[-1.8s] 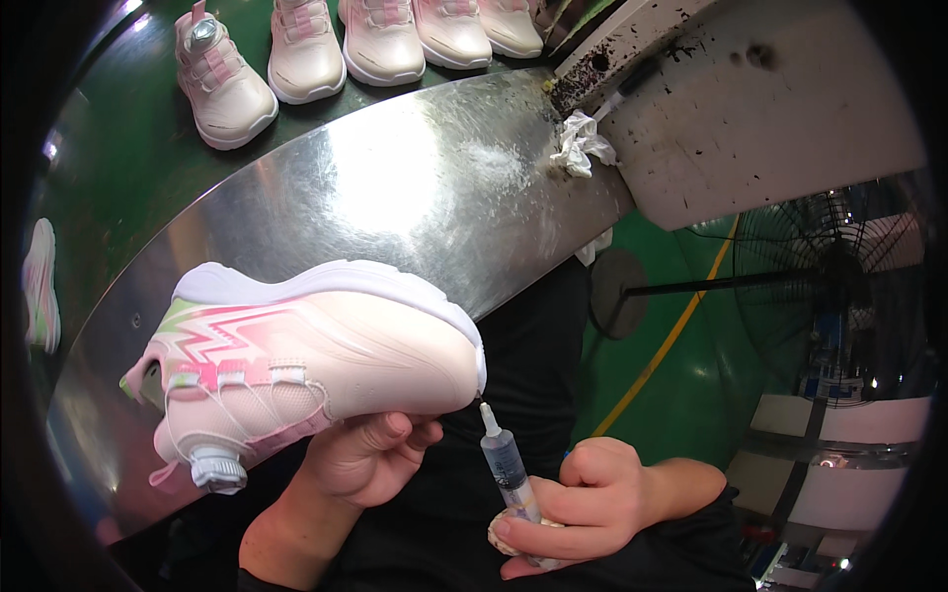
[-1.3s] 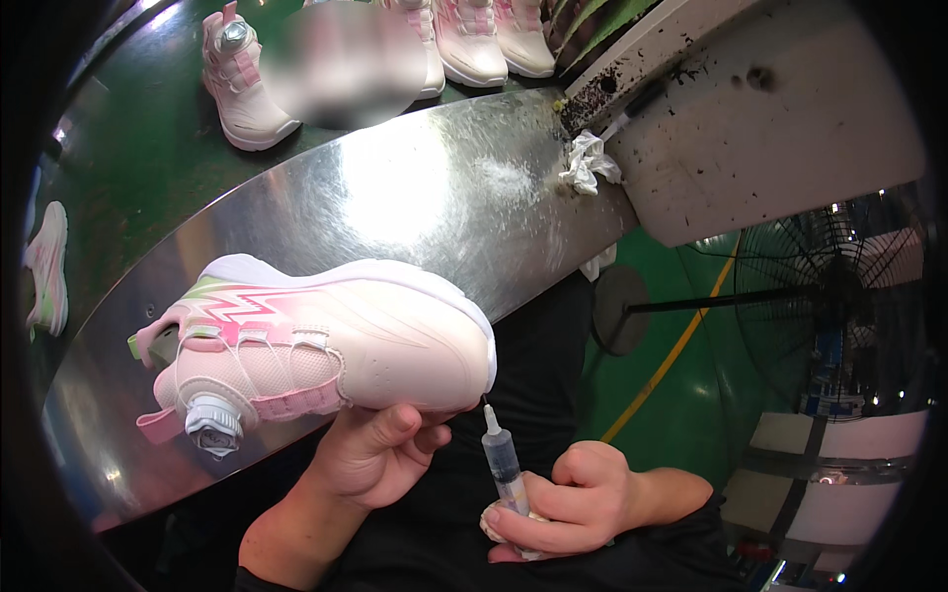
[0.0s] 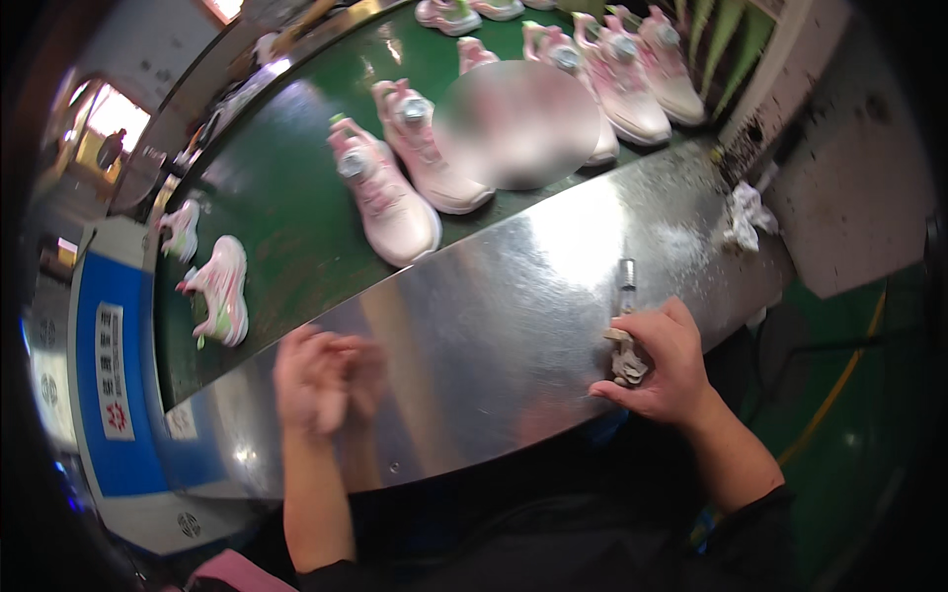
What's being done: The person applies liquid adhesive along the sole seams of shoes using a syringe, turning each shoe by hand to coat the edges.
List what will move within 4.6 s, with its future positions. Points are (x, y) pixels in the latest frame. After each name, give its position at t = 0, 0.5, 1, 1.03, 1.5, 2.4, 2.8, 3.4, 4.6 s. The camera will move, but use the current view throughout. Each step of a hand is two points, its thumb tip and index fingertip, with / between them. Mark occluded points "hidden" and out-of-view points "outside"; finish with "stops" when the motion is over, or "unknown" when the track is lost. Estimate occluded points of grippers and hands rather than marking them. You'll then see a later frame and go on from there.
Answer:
glue syringe with wrapped rag: (627, 314) (604, 308) (612, 312) (615, 312) (674, 333) (586, 460) (502, 500) (474, 500) (560, 464)
pink and white sneaker: (221, 292) (219, 285) (308, 366) (323, 373) (351, 393) (318, 449) (219, 456) (206, 450) (400, 394)
left hand: (311, 339)/(314, 324) (222, 292)/(220, 286) (298, 428)/(262, 409) (305, 437)/(269, 412) (315, 358)/(316, 317) (370, 418)/(363, 330) (403, 477)/(378, 384) (397, 478)/(369, 384) (323, 356)/(376, 301)
right hand: (601, 386)/(622, 326) (577, 383)/(601, 327) (579, 391)/(607, 333) (580, 392)/(609, 333) (631, 391)/(665, 315) (782, 554)/(641, 481) outside/(533, 535) outside/(497, 546) (662, 559)/(577, 482)

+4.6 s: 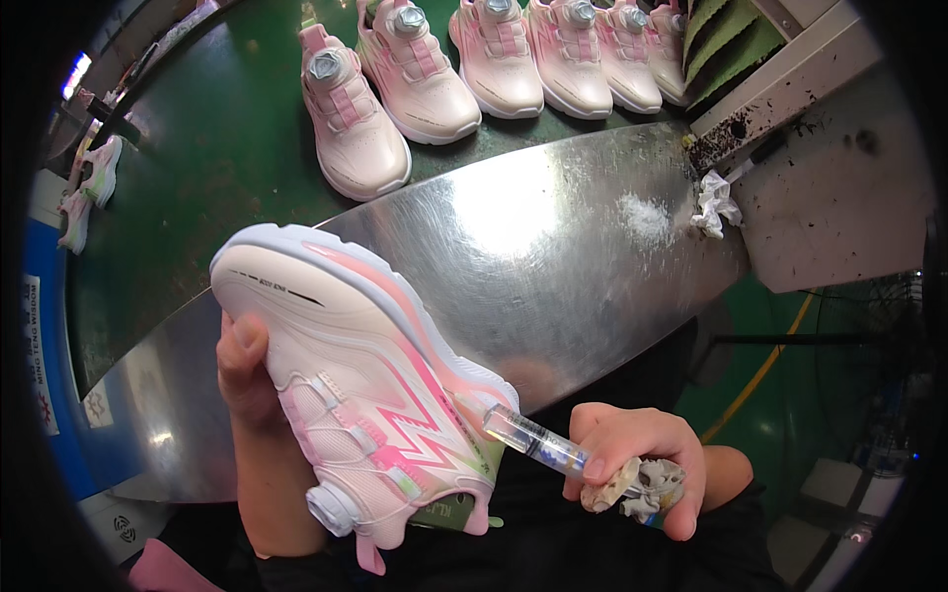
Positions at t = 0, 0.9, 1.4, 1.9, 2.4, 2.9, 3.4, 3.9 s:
glue syringe with wrapped rag: (563, 454) (579, 473) (567, 462) (533, 457) (529, 464) (523, 497) (634, 547) (664, 524)
pink and white sneaker: (363, 377) (364, 371) (340, 390) (326, 412) (362, 439) (395, 435) (432, 443) (484, 426)
left hand: (242, 320)/(314, 244) (245, 264)/(294, 241) (226, 304)/(279, 287) (257, 457)/(227, 402) (315, 515)/(284, 472) (403, 557)/(406, 488) (494, 510)/(497, 453) (560, 472)/(558, 388)
right hand: (693, 542)/(587, 474) (679, 549)/(603, 497) (645, 548)/(588, 483) (593, 553)/(547, 483) (573, 566)/(537, 494) outside/(547, 536) outside/(652, 577) outside/(675, 571)

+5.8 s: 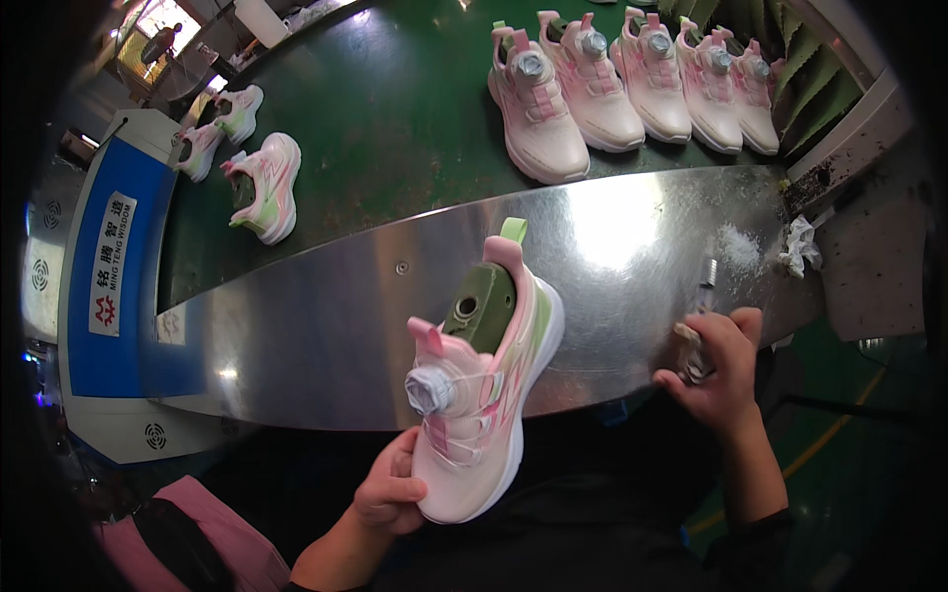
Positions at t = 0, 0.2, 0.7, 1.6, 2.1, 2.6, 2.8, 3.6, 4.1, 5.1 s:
glue syringe with wrapped rag: (701, 314) (689, 298) (684, 293) (711, 311) (745, 346) (719, 357) (667, 413) (573, 423) (613, 410) (617, 468)
pink and white sneaker: (481, 382) (443, 194) (474, 115) stops
pink and white sneaker: (267, 188) (267, 188) (266, 184) (378, 314) (387, 316) (458, 345) (441, 362) (389, 379) (418, 343) (477, 341)
left hand: (424, 486)/(451, 424) (419, 282)/(442, 255) (250, 230)/(235, 221) (319, 375)/(293, 310) (357, 220)/(363, 216) (425, 307)/(440, 227) (435, 354)/(447, 249) (440, 408)/(449, 298) (406, 354)/(429, 245) (366, 248)/(426, 229)
right hand: (659, 374)/(692, 322) (646, 358)/(678, 308) (644, 356)/(675, 303) (669, 367)/(706, 312) (723, 400)/(746, 333) (794, 535)/(753, 375) (846, 541)/(744, 449) (830, 556)/(633, 470) (770, 550)/(650, 451) (695, 573)/(632, 498)

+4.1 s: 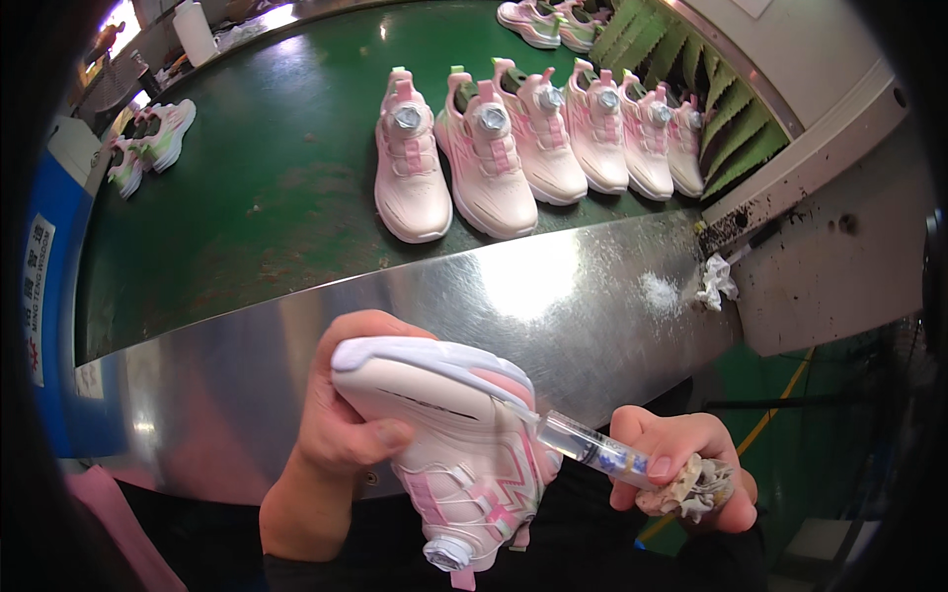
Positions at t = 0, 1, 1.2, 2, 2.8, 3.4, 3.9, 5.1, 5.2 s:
glue syringe with wrapped rag: (615, 457) (598, 497) (599, 502) (589, 492) (558, 494) (561, 522) (652, 561) (646, 538) (644, 539)
pink and white sneaker: (452, 444) (479, 404) (467, 403) (428, 421) (397, 463) (448, 463) (536, 468) (622, 432) (623, 431)
left hand: (405, 443)/(400, 324) (321, 324)/(376, 296) (318, 314)/(366, 295) (296, 338)/(337, 328) (338, 520)/(282, 457) (431, 578)/(433, 515) (535, 542)/(539, 483) (588, 478)/(597, 425) (589, 478)/(600, 430)
right hand: (763, 515)/(654, 480) (695, 556)/(620, 517) (691, 555)/(621, 519) (655, 562)/(608, 510) (598, 573)/(568, 512) outside/(585, 547) outside/(669, 579) (621, 590)/(633, 564) (618, 587)/(630, 564)

